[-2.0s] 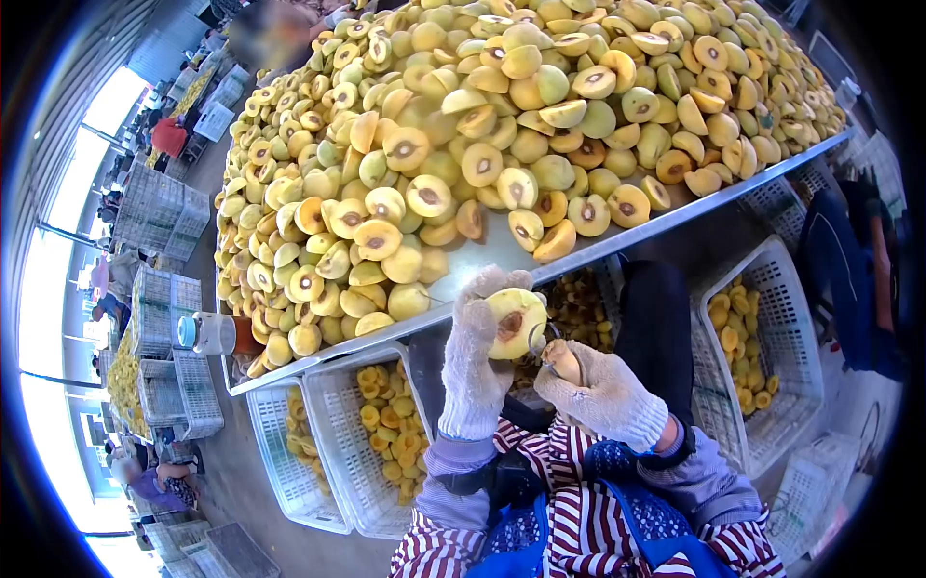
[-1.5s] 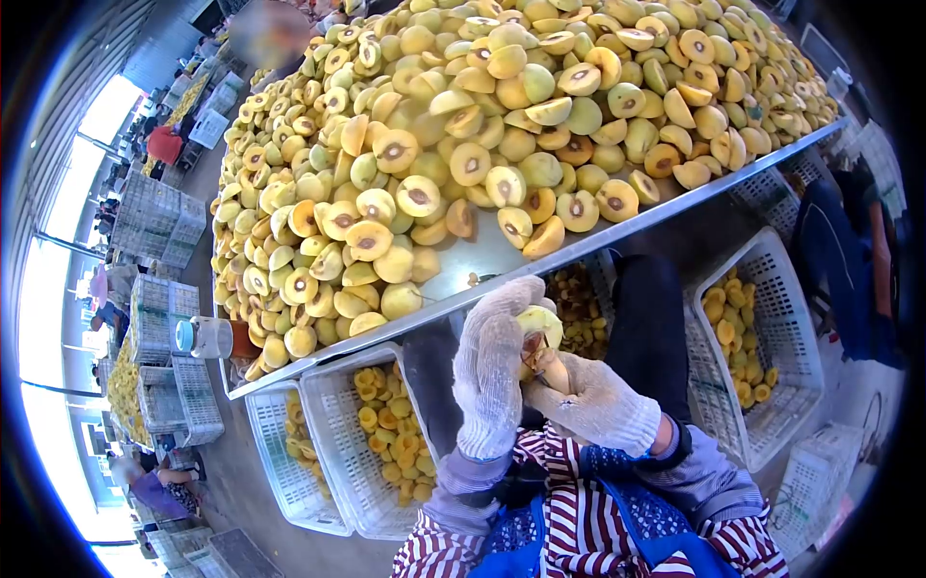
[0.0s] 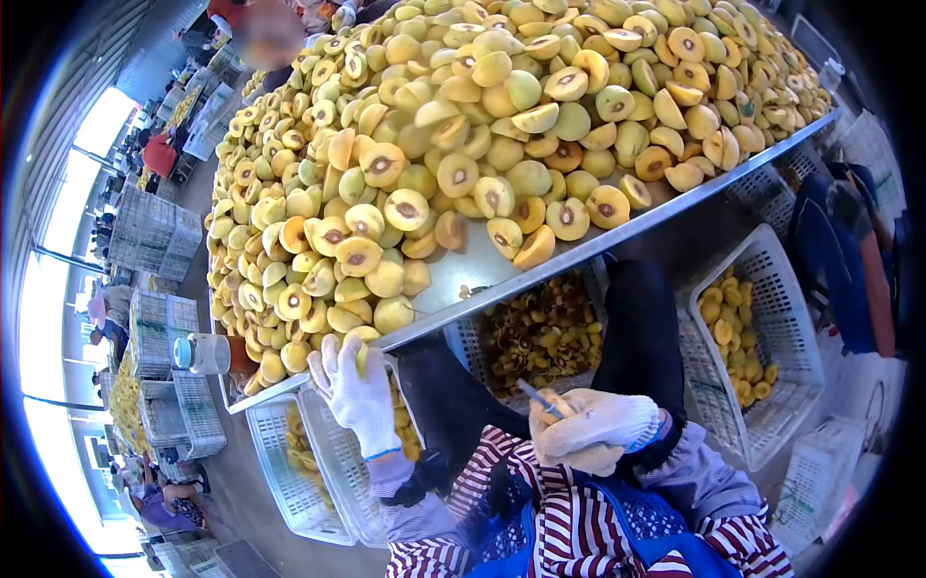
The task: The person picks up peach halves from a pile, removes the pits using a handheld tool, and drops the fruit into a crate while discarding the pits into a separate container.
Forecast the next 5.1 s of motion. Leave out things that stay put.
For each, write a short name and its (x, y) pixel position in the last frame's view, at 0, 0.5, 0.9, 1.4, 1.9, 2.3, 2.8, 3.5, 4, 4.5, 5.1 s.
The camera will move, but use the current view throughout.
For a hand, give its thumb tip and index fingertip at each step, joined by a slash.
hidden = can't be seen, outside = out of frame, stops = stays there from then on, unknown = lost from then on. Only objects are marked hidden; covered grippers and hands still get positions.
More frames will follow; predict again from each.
metal loop pitting tool with wooden handle: (544, 402) (559, 366) (552, 334) (557, 356) (576, 380) (563, 382) (529, 416) (531, 358) (530, 332) (808, 316) (792, 368)
yellow peach half: (503, 237) (506, 236) (511, 281) (539, 323) (541, 347) (571, 349) (548, 358) hidden hidden hidden hidden
orange peach half: (450, 231) (450, 231) (450, 231) (450, 231) (450, 231) (450, 231) (450, 231) (448, 221) (481, 247) (500, 253) (477, 252)
left hand: (371, 350)/(351, 338) (512, 248)/(487, 221) (482, 272)/(493, 247) (509, 324)/(513, 287) (579, 331)/(581, 311) (540, 313)/(583, 306) (513, 299)/(565, 309) (471, 229)/(438, 217) (478, 248)/(467, 242) (503, 259)/(476, 245) (483, 252)/(466, 252)
right hand: (540, 446)/(553, 461) (544, 401)/(559, 417) (530, 359)/(526, 352) (533, 378)/(538, 365) (559, 406)/(564, 435) (561, 414)/(556, 441) (522, 455)/(532, 475) (514, 390)/(518, 393) (508, 358)/(507, 350) (792, 384)/(746, 373) (780, 395)/(757, 374)

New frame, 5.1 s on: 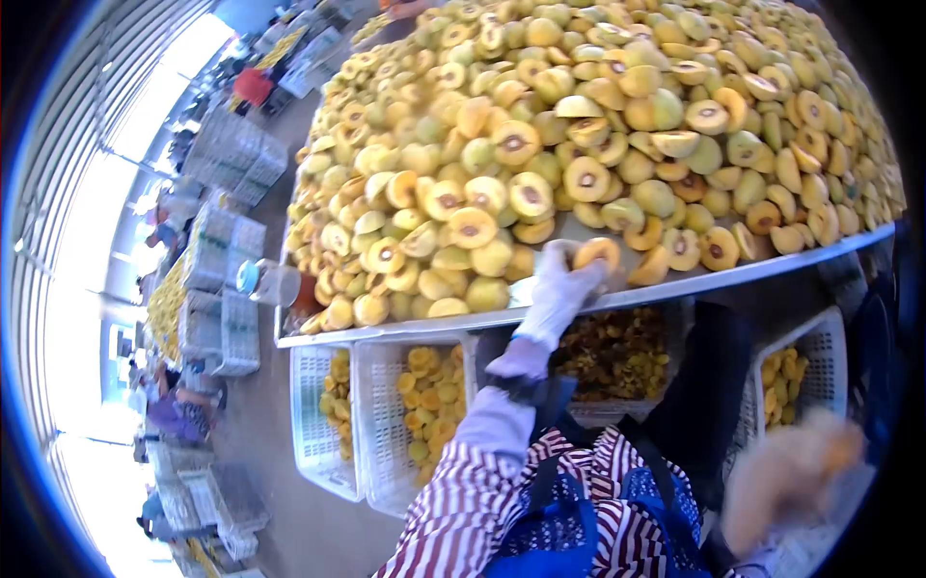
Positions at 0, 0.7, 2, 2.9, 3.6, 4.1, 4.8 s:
metal loop pitting tool with wooden handle: (841, 451) (638, 390) (655, 432) (627, 418) (719, 340) (660, 394) (699, 373)
orange peach half: (596, 259) (645, 367) hidden hidden hidden hidden hidden
large golden peach half: (650, 267) (650, 267) (650, 267) (650, 267) (653, 350) (626, 361) (632, 362)
left hand: (604, 261)/(584, 255) (594, 345)/(630, 312) (697, 400)/(697, 374) (657, 292)/(630, 258) (667, 381)/(653, 279) (632, 325)/(659, 307) (669, 344)/(664, 316)
right hand: (824, 472)/(818, 448) (613, 415)/(621, 390) (633, 454)/(630, 477) (618, 452)/(614, 464) (694, 356)/(682, 352) (640, 415)/(648, 392) (671, 394)/(662, 381)

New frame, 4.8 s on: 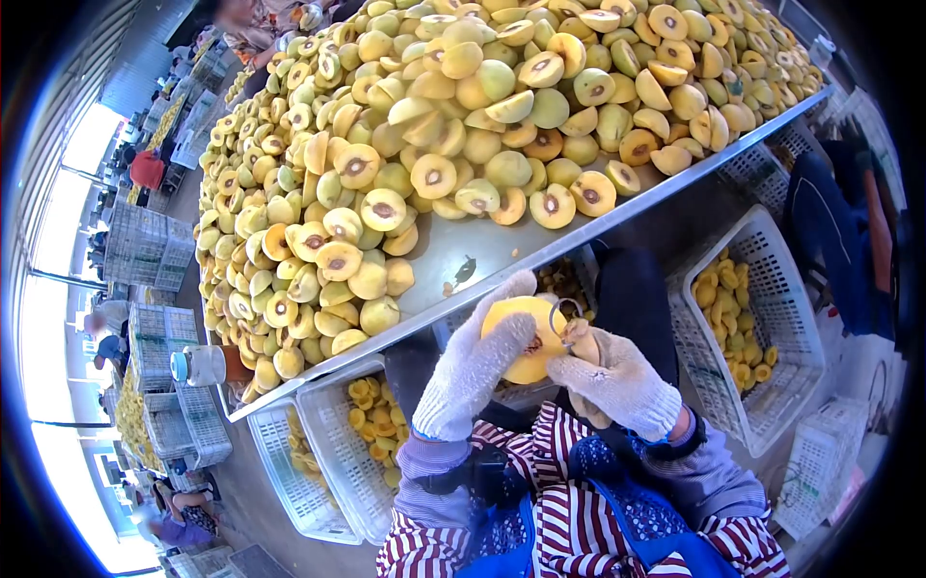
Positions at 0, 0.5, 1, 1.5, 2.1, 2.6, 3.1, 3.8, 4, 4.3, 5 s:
metal loop pitting tool with wooden handle: (577, 334) (550, 361) (556, 382) (562, 398) (529, 409) (536, 356) (537, 345) (550, 368) (557, 375) (577, 385) (582, 383)
large golden peach half: (524, 338) (524, 334) (536, 344) (576, 366) (476, 343) hidden hidden hidden hidden hidden hidden
greenish peach half: (476, 197) (476, 197) (476, 197) (476, 197) (476, 197) (478, 196) (506, 294) (528, 346) (540, 352) (567, 345) hidden
small yellow peach half: (434, 176) (434, 176) (434, 176) (434, 176) (434, 176) (429, 169) (433, 259) stops
left hand: (524, 317)/(526, 287) (478, 327)/(495, 281) (535, 342)/(517, 298) (534, 350)/(572, 310) (428, 323)/(458, 300) (477, 212)/(464, 174) (522, 306)/(489, 270) (485, 339)/(505, 304) (513, 361)/(518, 317) (563, 345)/(564, 320) (569, 335)/(565, 308)
right hand: (547, 367)/(541, 353) (525, 388)/(531, 378) (526, 404)/(531, 422) (564, 425)/(552, 443) (537, 444)/(542, 461) (519, 380)/(526, 378) (533, 367)/(545, 355) (534, 392)/(542, 354) (535, 399)/(535, 380) (561, 415)/(567, 435) (558, 405)/(571, 432)

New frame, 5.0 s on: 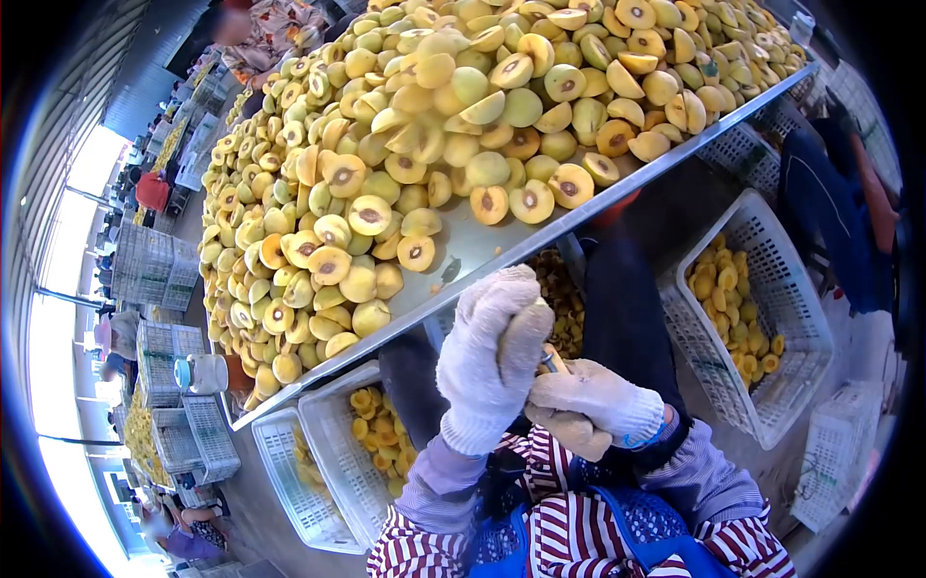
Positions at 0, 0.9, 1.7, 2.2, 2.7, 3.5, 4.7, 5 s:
metal loop pitting tool with wooden handle: (553, 363) (506, 442) (499, 366) (494, 309) (485, 318) (489, 358) (477, 353) (484, 330)
pale yellow peach half: (421, 223) (421, 223) (415, 222) (426, 238) (441, 289) (471, 309) hidden hidden
small yellow peach half: (417, 253) (417, 253) (417, 253) (417, 253) (417, 253) (417, 253) (416, 269) (435, 261)
left hand: (528, 309)/(526, 285) (448, 341)/(516, 341) (421, 235)/(398, 220) (420, 238)/(416, 217) (381, 275)/(428, 243) (435, 304)/(480, 270) (426, 275)/(396, 269) (442, 255)/(433, 244)
right hand: (528, 386)/(544, 416) (517, 459)/(520, 492) (489, 404)/(513, 417) (473, 338)/(487, 345) (458, 347)/(473, 321) (479, 384)/(498, 416) (460, 387)/(468, 380) (460, 359)/(468, 354)

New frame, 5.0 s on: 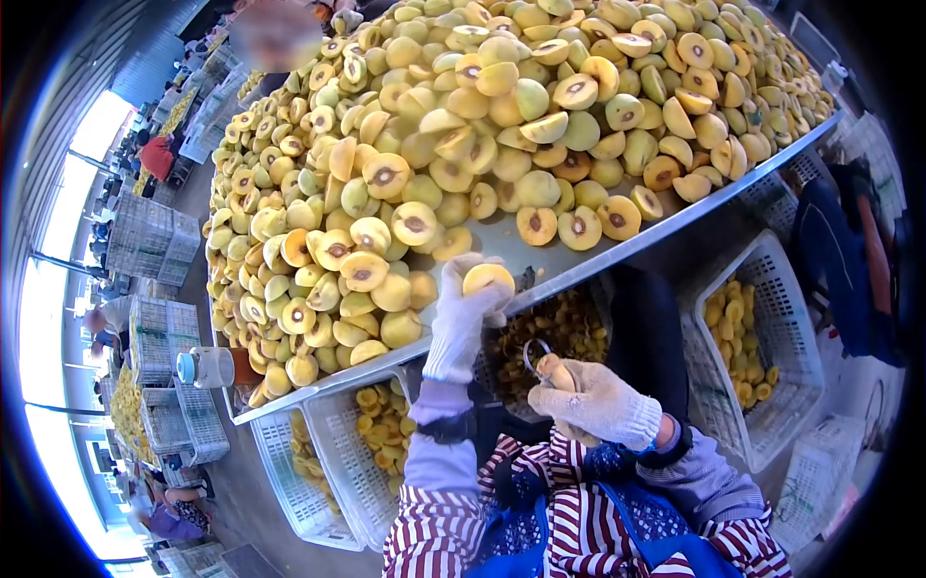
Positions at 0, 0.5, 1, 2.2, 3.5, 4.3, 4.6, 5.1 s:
metal loop pitting tool with wooden handle: (550, 367) (555, 369) (588, 352) (577, 395) (562, 405) (540, 373) (547, 366) (559, 368)
small yellow peach half: (488, 283) (537, 344) (540, 340) (568, 350) (473, 361) hidden hidden hidden
yellow peach half with dark pit: (414, 223) (414, 223) (414, 223) (414, 223) (414, 223) (486, 246) (506, 241) (512, 235)
golden peach half: (453, 244) (453, 244) (453, 244) (453, 244) (453, 244) (515, 267) (553, 258) (553, 258)
left hand: (500, 280)/(484, 264) (501, 324)/(529, 300) (539, 336)/(518, 290) (556, 371)/(558, 315) (400, 348)/(455, 316) (473, 257)/(455, 248) (403, 263)/(451, 232) (372, 279)/(473, 224)
right hand: (530, 396)/(528, 387) (533, 393)/(535, 384) (556, 378)/(554, 381) (550, 421)/(557, 441) (565, 441)/(559, 452) (534, 406)/(545, 422) (535, 398)/(549, 416) (545, 402)/(558, 416)

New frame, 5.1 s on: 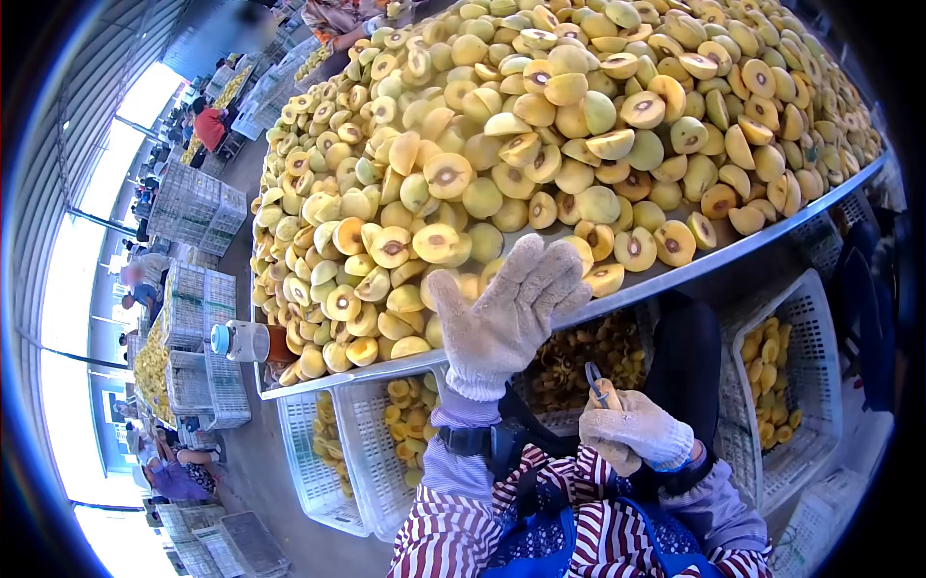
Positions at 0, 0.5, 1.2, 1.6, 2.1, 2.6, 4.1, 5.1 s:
metal loop pitting tool with wooden handle: (602, 390) (611, 379) (618, 367) (610, 383) (632, 407) (631, 416) (645, 422) (654, 431)
yellow peach half with dark pit: (576, 254) (579, 256) (585, 307) (595, 354) (636, 384) (646, 393) (655, 396) (693, 413)
left hand: (430, 281)/(538, 238) (552, 250)/(520, 226) (579, 298)/(578, 282) (551, 337)/(571, 311) (601, 375)/(612, 332) (608, 388)/(622, 338) (635, 421)/(639, 373) (684, 406)/(691, 380)
right hand: (584, 422)/(593, 437) (598, 409)/(602, 421) (596, 393)/(591, 379) (588, 406)/(589, 398) (604, 429)/(590, 428) (604, 438)/(593, 434) (621, 443)/(617, 456) (653, 445)/(656, 476)

